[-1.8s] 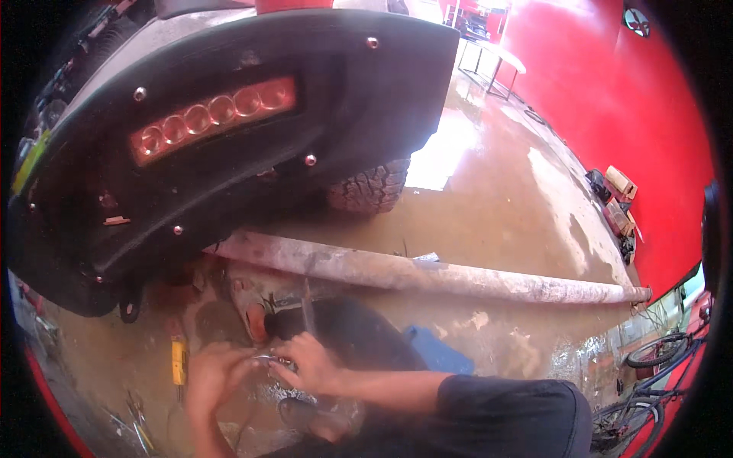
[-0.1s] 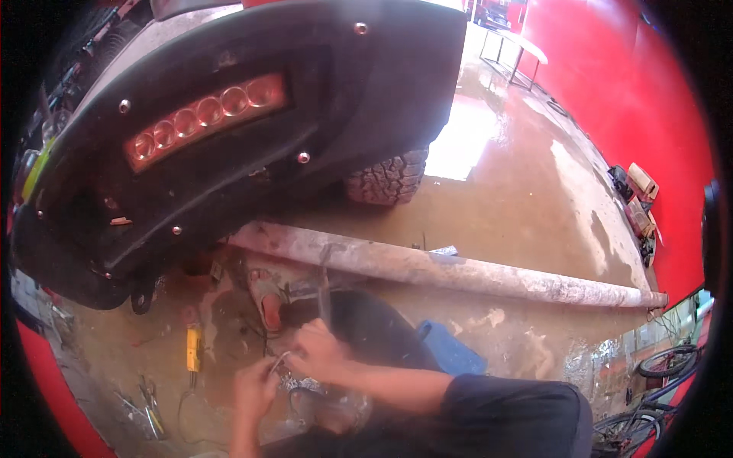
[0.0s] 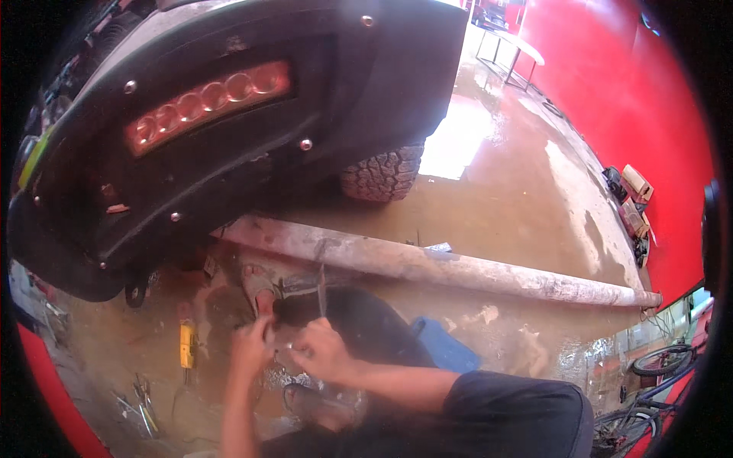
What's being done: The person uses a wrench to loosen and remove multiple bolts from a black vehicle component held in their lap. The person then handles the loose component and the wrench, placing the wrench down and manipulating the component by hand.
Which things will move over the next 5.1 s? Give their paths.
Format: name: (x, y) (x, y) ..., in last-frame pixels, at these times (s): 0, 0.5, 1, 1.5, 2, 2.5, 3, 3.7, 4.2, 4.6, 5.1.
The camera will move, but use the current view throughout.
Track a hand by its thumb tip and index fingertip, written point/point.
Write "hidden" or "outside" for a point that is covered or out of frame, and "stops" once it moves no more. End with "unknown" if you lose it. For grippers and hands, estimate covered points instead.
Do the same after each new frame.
silver wrench: (275, 339) (266, 345) (273, 342) (279, 332) (299, 304) (278, 330) (282, 342) (289, 320) (298, 320) (283, 332) (274, 346)
black metal vehicle component with bracket arm: (302, 348) (297, 334) (292, 325) (294, 321) (314, 319) (303, 330) (307, 335) (308, 336) (314, 336) (302, 339) (300, 342)
left hand: (271, 328)/(272, 312) (265, 352)/(261, 337) (279, 368)/(260, 346) (285, 360)/(274, 345) (284, 311)/(288, 290) (265, 335)/(265, 320) (273, 352)/(267, 338) (289, 309)/(281, 296) (296, 311)/(288, 311) (271, 326)/(265, 327) (276, 354)/(273, 342)
right hand: (291, 350)/(300, 346) (282, 339)/(283, 329) (275, 327)/(279, 320) (275, 324)/(283, 317) (293, 322)/(303, 317) (285, 331)/(287, 324) (289, 333)/(294, 330) (289, 339)/(296, 334) (294, 340)/(302, 334) (281, 343)/(289, 336) (282, 342)/(288, 333)

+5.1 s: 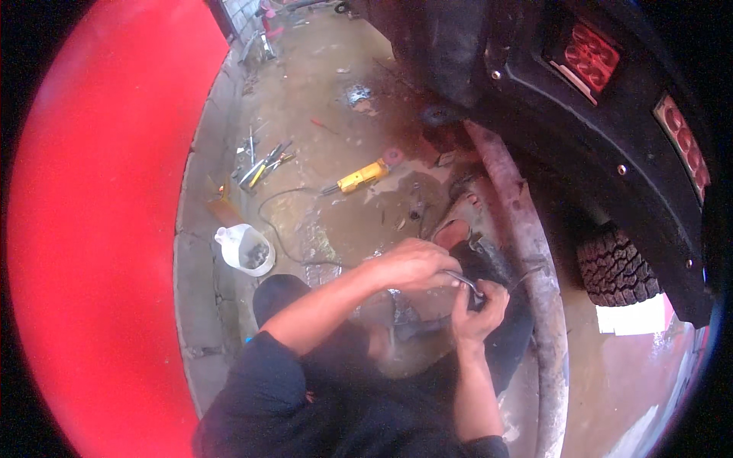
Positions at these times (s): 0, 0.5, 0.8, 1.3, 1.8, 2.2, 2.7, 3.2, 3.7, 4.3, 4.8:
silver wrench: (456, 277) (463, 287) (461, 295) (460, 275) (460, 254) (452, 260) (466, 275) (468, 265) (472, 272) (469, 270) (479, 287)
black metal vehicle component with bracket arm: (476, 301) (484, 306) (485, 307) (476, 278) (473, 258) (474, 267) (477, 286) (476, 278) (475, 277) (473, 275) (484, 312)
left hand: (451, 284)/(456, 273) (455, 293)/(458, 282) (450, 302)/(455, 290) (446, 298)/(458, 268) (441, 273)/(449, 253) (429, 269)/(432, 255) (451, 282)/(465, 264) (446, 275)/(462, 250) (449, 282)/(461, 253) (447, 278)/(458, 252) (482, 276)/(498, 261)
right hand: (465, 283)/(479, 286) (477, 293)/(484, 293) (476, 291)/(484, 294) (463, 261)/(476, 267) (461, 252)/(472, 248) (463, 260)/(472, 262) (469, 275)/(476, 274) (468, 268)/(477, 260) (467, 261)/(474, 264) (466, 267)/(473, 262) (475, 294)/(484, 298)

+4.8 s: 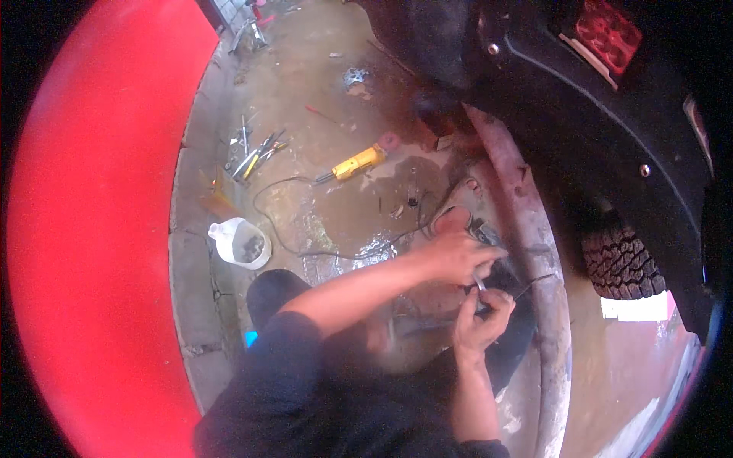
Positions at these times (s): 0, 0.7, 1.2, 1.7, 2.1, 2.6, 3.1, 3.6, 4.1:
silver wrench: (479, 282) (463, 272) (465, 283) (466, 283) (462, 277) (464, 281) (442, 251) (450, 253) hidden
black metal vehicle component with bracket arm: (483, 309) (475, 284) (481, 306) (480, 299) (475, 294) (474, 295) (461, 269) (470, 271) (486, 318)
left hand: (482, 269)/(499, 254) (443, 281)/(454, 262) (456, 278)/(462, 260) (452, 287)/(457, 273) (441, 283)/(458, 267) (444, 292)/(466, 269) (424, 257)/(447, 240) (428, 262)/(451, 244) (495, 296)/(519, 294)
right hand: (475, 290)/(484, 295) (469, 273)/(475, 271) (469, 291)/(480, 293) (472, 284)/(479, 284) (467, 280)/(473, 281) (462, 283)/(472, 280) (440, 263)/(456, 257) (442, 265)/(460, 261) (469, 314)/(478, 318)

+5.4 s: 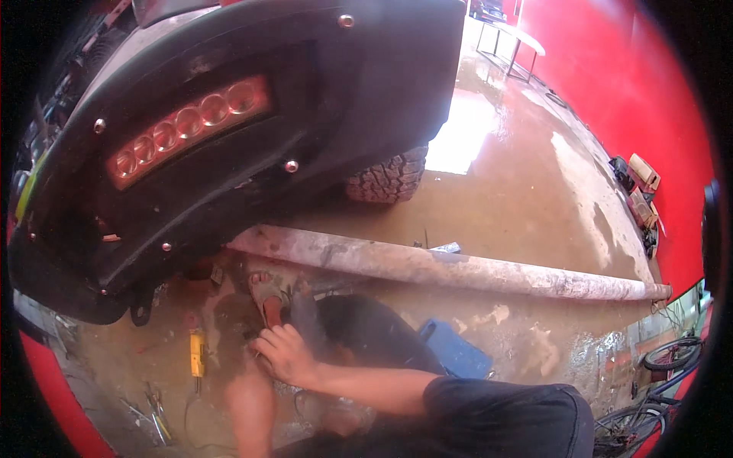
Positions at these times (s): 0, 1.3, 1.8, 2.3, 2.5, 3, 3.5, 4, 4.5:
silver wrench: (253, 357) (262, 356) (274, 368) (262, 362) (264, 366) (284, 347) (279, 349) (265, 350) (256, 357)
black metal vehicle component with bracket arm: (277, 343) (284, 354) (290, 362) (286, 352) (286, 354) (300, 357) (291, 361) (292, 361) (280, 353)
left hand: (257, 376)/(245, 350) (261, 360)/(260, 338) (271, 364)/(269, 346) (261, 372)/(259, 353) (262, 373)/(259, 352) (283, 326)/(287, 310) (278, 340)/(280, 321) (263, 330)/(259, 320) (254, 376)/(247, 353)
right hand: (263, 356)/(258, 345) (273, 360)/(272, 347) (279, 366)/(280, 355) (273, 362)/(273, 350) (273, 364)/(275, 353) (288, 359)/(289, 351) (276, 363)/(281, 355) (279, 364)/(279, 351) (269, 357)/(269, 346)

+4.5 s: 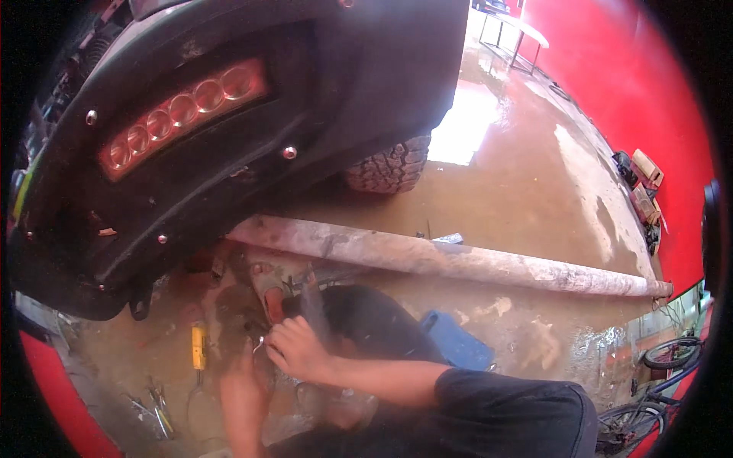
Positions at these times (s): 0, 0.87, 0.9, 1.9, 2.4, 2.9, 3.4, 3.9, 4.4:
silver wrench: (257, 349) (257, 347) (257, 348) (258, 346) (261, 354) (264, 357) (271, 328) (259, 354) (263, 357)
black metal vehicle component with bracket arm: (281, 345) (275, 341) (276, 341) (285, 344) (281, 344) (283, 345) (296, 345) (283, 343) (285, 344)
left hand: (255, 369)/(248, 346) (253, 368)/(249, 342) (253, 368)/(250, 341) (263, 349)/(259, 335) (257, 372)/(249, 351) (259, 376)/(252, 352) (271, 304)/(275, 292) (257, 376)/(249, 355) (264, 375)/(259, 350)
right hand: (270, 349)/(269, 338) (264, 347)/(263, 335) (264, 347)/(264, 335) (274, 347)/(272, 334) (269, 349)/(268, 337) (276, 350)/(276, 338) (285, 347)/(285, 338) (269, 350)/(266, 337) (273, 351)/(273, 339)

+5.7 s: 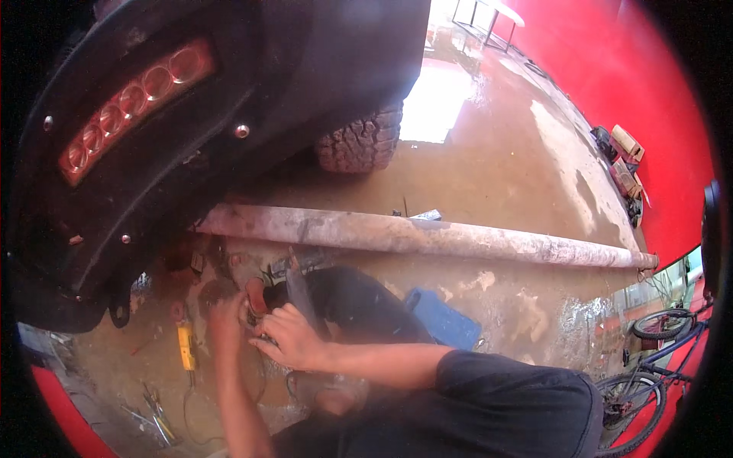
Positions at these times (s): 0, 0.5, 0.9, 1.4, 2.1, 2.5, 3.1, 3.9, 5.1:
silver wrench: (247, 326) (240, 355) (245, 350) (265, 334) (268, 330) (259, 322) (255, 350) (265, 334) (251, 353)
black metal vehicle component with bracket arm: (271, 338) (262, 337) (264, 336) (280, 340) (282, 337) (289, 331) (272, 335) (285, 341) (271, 343)
left hand: (242, 306)/(240, 293) (244, 374)/(235, 358) (244, 368)/(237, 357) (260, 311)/(259, 290) (261, 309)/(255, 291) (255, 329)/(248, 311) (255, 371)/(240, 350) (258, 304)/(259, 285) (248, 372)/(242, 352)
right hand: (254, 344)/(261, 334) (245, 350)/(247, 333) (256, 346)/(254, 332) (271, 344)/(271, 332) (271, 345)/(270, 328) (274, 339)/(272, 319) (262, 341)/(257, 330) (275, 345)/(275, 337) (260, 353)/(261, 339)

